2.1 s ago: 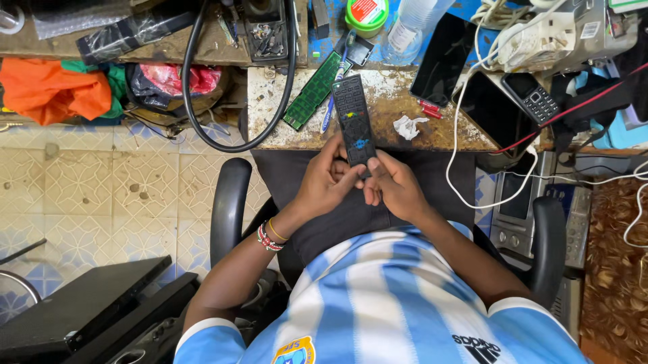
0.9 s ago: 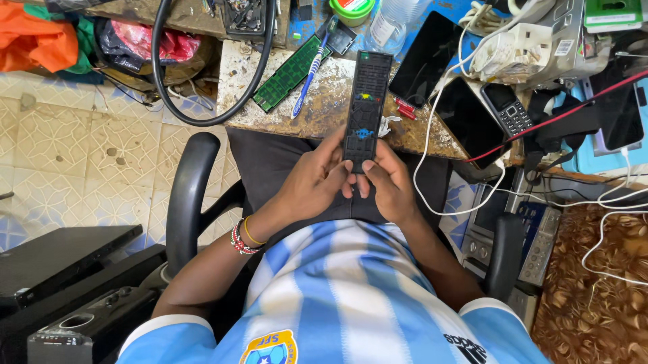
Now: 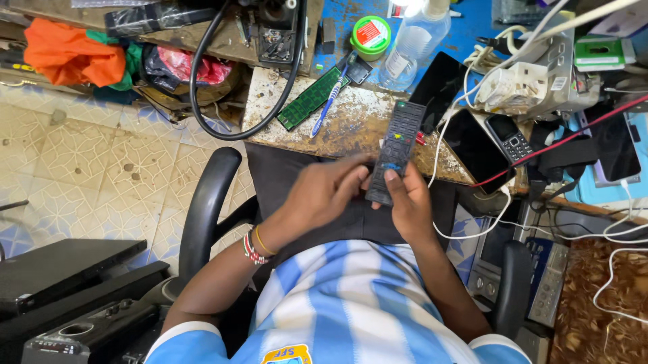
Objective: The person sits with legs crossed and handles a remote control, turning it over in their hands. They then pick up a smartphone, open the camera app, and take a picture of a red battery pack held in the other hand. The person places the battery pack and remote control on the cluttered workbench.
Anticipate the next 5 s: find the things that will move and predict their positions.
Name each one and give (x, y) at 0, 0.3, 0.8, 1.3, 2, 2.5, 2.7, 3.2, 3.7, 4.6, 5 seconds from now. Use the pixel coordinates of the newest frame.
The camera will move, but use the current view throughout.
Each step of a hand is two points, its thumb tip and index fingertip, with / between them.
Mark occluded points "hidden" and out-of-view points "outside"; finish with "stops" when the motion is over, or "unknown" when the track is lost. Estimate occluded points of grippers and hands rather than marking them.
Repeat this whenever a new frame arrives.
black remote control: (396, 152) (398, 159) (407, 160) (408, 136) (379, 147) (377, 165) (375, 163) (376, 171) (376, 170) (373, 167) (376, 177)
green circuit board in black casing: (313, 98) (324, 86) (320, 86) (365, 135) hidden hidden hidden hidden hidden hidden hidden
left hand: (365, 173)/(376, 152) (306, 120)/(310, 79) (319, 115)/(303, 73) (367, 126)/(379, 117) (360, 132)/(386, 122) (376, 139)/(382, 117) (386, 146)/(386, 128) (364, 141)/(383, 129) (340, 140)/(386, 130) (342, 142)/(383, 131) (369, 146)/(380, 132)
right hand: (389, 171)/(379, 167) (399, 178)/(389, 164) (415, 173)/(399, 162) (417, 157)/(404, 136) (369, 170)/(391, 134) (366, 183)/(386, 150) (368, 181)/(383, 157) (365, 187)/(385, 155) (366, 193)/(389, 158) (362, 191)/(382, 156) (365, 192)/(378, 157)

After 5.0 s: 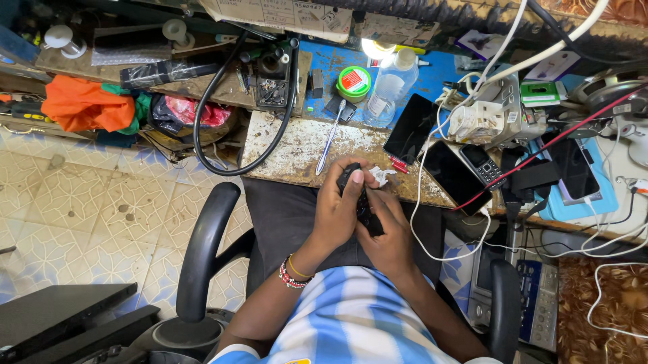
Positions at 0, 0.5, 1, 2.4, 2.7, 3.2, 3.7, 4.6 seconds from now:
black remote control: (363, 201) (340, 196) (337, 196) (351, 185) (348, 186) (348, 186) (342, 192) (345, 185)
left hand: (356, 174)/(365, 162) (310, 153)/(332, 150) (306, 149)/(331, 149) (326, 157)/(358, 149) (320, 155)/(353, 144) (321, 162)/(347, 142) (324, 164)/(339, 147) (314, 161)/(352, 154)
right hand: (355, 216)/(365, 184) (337, 227)/(353, 189) (354, 221)/(346, 206) (343, 227)/(365, 191) (349, 223)/(364, 193) (342, 224)/(362, 190) (340, 227)/(358, 192) (347, 222)/(358, 192)

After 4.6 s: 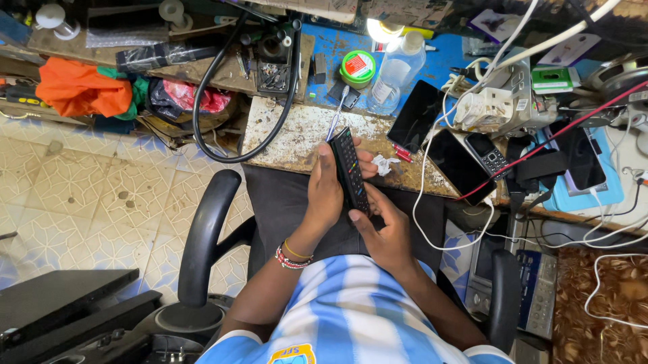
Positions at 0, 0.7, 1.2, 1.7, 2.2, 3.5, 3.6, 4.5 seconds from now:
left hand: (319, 147)/(358, 141) (342, 151)/(356, 134) (323, 146)/(347, 130) (318, 156)/(346, 137) (349, 168)/(350, 142) (350, 157)/(344, 143) (349, 156)/(346, 142) (348, 168)/(349, 147)
right hand: (352, 211)/(364, 180) (370, 209)/(364, 186) (355, 212)/(364, 185) (346, 215)/(362, 187) (350, 214)/(363, 186) (361, 206)/(364, 187) (371, 207)/(360, 189) (366, 201)/(356, 181)

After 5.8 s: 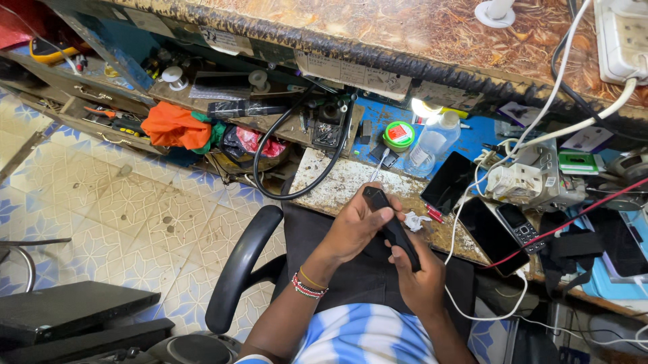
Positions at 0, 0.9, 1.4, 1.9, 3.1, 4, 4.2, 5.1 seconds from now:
black remote control: (392, 226) (387, 227) (383, 212) (383, 209) (329, 188) (327, 192) (326, 191) (317, 186)
red battery: (434, 216) (434, 216) (434, 216) (434, 216) (426, 208) (418, 206) (369, 213) (320, 204)
left hand: (389, 211)/(384, 196) (391, 214)/(401, 199) (395, 217)/(404, 203) (396, 221)/(399, 201) (318, 174)/(353, 176) (314, 176)/(351, 179) (313, 176)/(350, 179) (301, 174)/(337, 171)
right hand: (397, 248)/(396, 229) (401, 248)/(385, 250) (396, 246)/(384, 247) (384, 250)/(388, 227) (426, 211)/(428, 203) (422, 204)/(418, 193) (374, 209)/(369, 200) (320, 223)/(316, 206)

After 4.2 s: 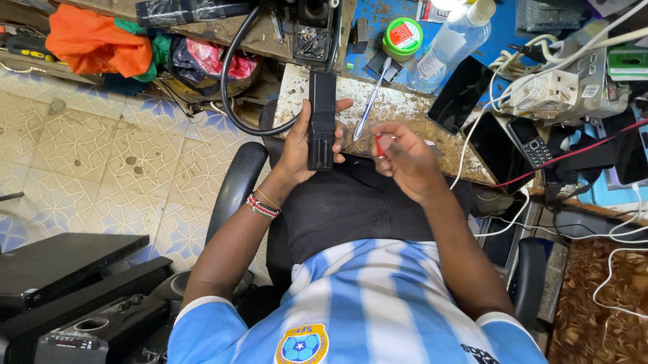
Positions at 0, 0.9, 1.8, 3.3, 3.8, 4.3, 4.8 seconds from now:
black remote control: (322, 120) (310, 115) (319, 122) (305, 116) (321, 123) (321, 119) (333, 107)
red battery: (380, 147) (319, 140) (324, 154) (312, 143) hidden hidden hidden
black smartphone: (460, 95) (460, 95) (460, 95) (460, 95) (460, 95) (460, 95) (463, 81)
left hand: (305, 103)/(350, 102) (288, 101)/(333, 92) (300, 100)/(348, 103) (282, 98)/(329, 90) (326, 120)/(331, 99) (325, 120)/(330, 105) (342, 120)/(343, 112)
right hand: (384, 140)/(375, 129) (318, 161)/(313, 142) (356, 138)/(351, 132) (311, 170)/(304, 144) (325, 160)/(326, 145) (345, 149)/(343, 141) (421, 100)/(481, 84)

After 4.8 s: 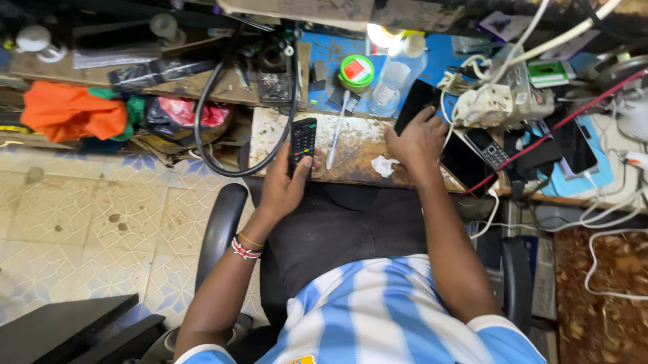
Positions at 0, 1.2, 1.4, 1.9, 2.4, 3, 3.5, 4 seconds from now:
black remote control: (302, 147) (300, 151) (304, 159) (302, 151) (286, 148) (291, 143) (288, 148) (294, 151)
black smartphone: (418, 107) (355, 207) (338, 216) (328, 204) (329, 206) (337, 213) (340, 210) (340, 216)
left hand: (311, 157)/(311, 149) (304, 157)/(303, 141) (307, 163)/(307, 141) (304, 168)/(302, 145) (298, 154)/(286, 140) (304, 157)/(294, 145) (293, 148)/(299, 138) (300, 158)/(298, 135)
right hand: (384, 129)/(433, 108) (391, 194)/(344, 188) (375, 228)/(328, 201) (345, 259)/(327, 195) (360, 224)/(318, 203) (371, 197)/(315, 214) (379, 196)/(318, 211) (380, 197)/(314, 218)

